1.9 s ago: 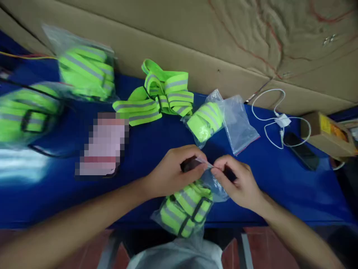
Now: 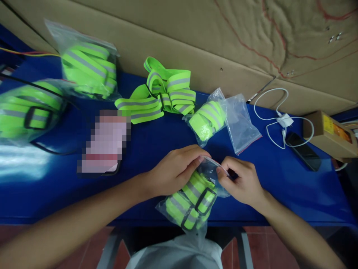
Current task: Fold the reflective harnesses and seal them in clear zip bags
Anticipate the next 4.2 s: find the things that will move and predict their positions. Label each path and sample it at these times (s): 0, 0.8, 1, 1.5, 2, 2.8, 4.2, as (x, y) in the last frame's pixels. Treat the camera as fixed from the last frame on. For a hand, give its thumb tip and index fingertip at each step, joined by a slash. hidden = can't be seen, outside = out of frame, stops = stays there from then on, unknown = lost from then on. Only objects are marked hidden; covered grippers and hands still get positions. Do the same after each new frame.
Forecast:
clear zip bag with folded green harness: (191, 198) (190, 201) (190, 201) (191, 198) (190, 196) (190, 194) (214, 165)
left hand: (203, 158)/(212, 161) (210, 166)/(212, 166) (210, 167)/(212, 168) (204, 159)/(210, 162) (203, 155)/(207, 159) (202, 154)/(205, 156) (212, 172)/(212, 143)
right hand: (218, 169)/(226, 179) (215, 172)/(219, 172) (215, 172)/(218, 172) (215, 168)/(228, 177) (216, 167)/(222, 170) (216, 167)/(221, 170) (244, 151)/(243, 155)

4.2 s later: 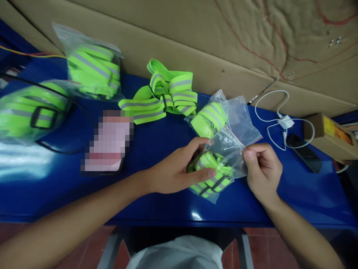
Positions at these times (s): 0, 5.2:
clear zip bag with folded green harness: (215, 166) (194, 93)
left hand: (214, 173)/(214, 144) (176, 114)/(177, 86)

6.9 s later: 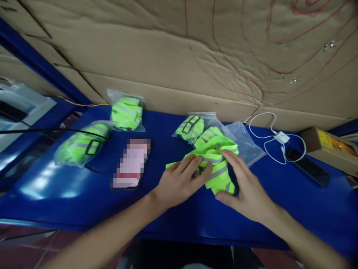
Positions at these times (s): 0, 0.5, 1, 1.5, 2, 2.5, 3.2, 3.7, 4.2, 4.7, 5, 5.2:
neon green reflective harness with black buckle: (214, 163) (220, 187) (219, 203) (213, 197) (213, 195) (212, 194) (208, 190) (209, 184) (208, 189) (209, 188) (210, 181) (210, 185)
left hand: (197, 170)/(210, 165) (200, 166)/(205, 156) (212, 204)/(223, 169) (207, 161)/(213, 170) (205, 190)/(219, 167) (207, 164)/(207, 160) (204, 168)/(206, 163) (205, 167)/(206, 167) (206, 167)/(208, 166) (206, 166)/(208, 166) (205, 169)/(206, 169) (205, 169)/(207, 169)
right hand: (216, 191)/(224, 152) (239, 163)/(230, 161) (229, 167)/(220, 163) (221, 177)/(223, 158) (226, 167)/(225, 163) (221, 177)/(225, 154) (218, 182)/(220, 163) (220, 182)/(218, 166) (219, 180)/(217, 167) (219, 181)/(216, 169) (220, 184)/(216, 173) (220, 185)/(216, 173)

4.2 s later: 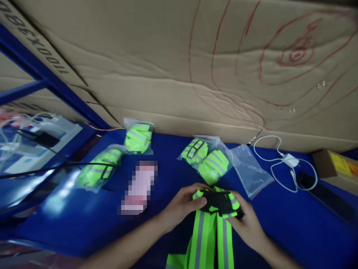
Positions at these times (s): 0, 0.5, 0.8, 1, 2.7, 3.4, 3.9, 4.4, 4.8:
neon green reflective harness with black buckle: (212, 224) (212, 223) (214, 214) (213, 219) (207, 229) (217, 234) (209, 233) (209, 243) (214, 241)
right hand: (224, 212)/(221, 197) (223, 213)/(220, 198) (225, 217)/(220, 203) (225, 217)/(220, 203) (221, 215)/(221, 219) (223, 212)/(223, 213) (224, 212)/(225, 212) (220, 213)/(220, 207) (227, 210)/(223, 190)

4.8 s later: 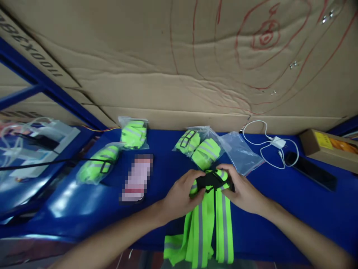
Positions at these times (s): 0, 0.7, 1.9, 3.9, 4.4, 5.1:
neon green reflective harness with black buckle: (208, 213) (206, 228) (207, 229) (221, 172) (203, 194) (205, 206)
left hand: (201, 188)/(205, 176) (202, 195)/(206, 182) (152, 146)/(162, 138) (163, 94)/(171, 92) (213, 192)/(211, 183) (217, 205)/(216, 196)
right hand: (219, 188)/(215, 171) (211, 199)/(207, 176) (310, 152)/(294, 138) (305, 135)/(298, 131) (227, 189)/(232, 171) (213, 219)/(216, 190)

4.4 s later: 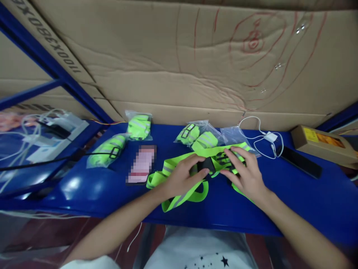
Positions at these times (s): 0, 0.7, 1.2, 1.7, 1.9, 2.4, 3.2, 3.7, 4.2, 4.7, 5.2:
neon green reflective harness with black buckle: (200, 173) (201, 183) (207, 190) (222, 178) (223, 179) (209, 189) (208, 197) (213, 194) (212, 195) (212, 191) (213, 192)
left hand: (209, 172)/(207, 166) (211, 181)/(211, 177) (212, 190)/(206, 185) (224, 196)/(209, 141) (228, 187)/(227, 159) (218, 188)/(220, 178) (222, 196)/(225, 183) (217, 191)/(221, 174) (219, 197)/(224, 185) (223, 191)/(225, 184) (220, 187)/(222, 179)
right hand: (221, 171)/(224, 151) (208, 196)/(210, 167) (218, 210)/(210, 173) (237, 156)/(229, 157) (243, 147)/(233, 157) (225, 170)/(215, 166) (229, 164)/(219, 172) (225, 169)/(217, 166) (226, 167)/(223, 174) (220, 184)/(215, 180) (215, 188)/(216, 187)

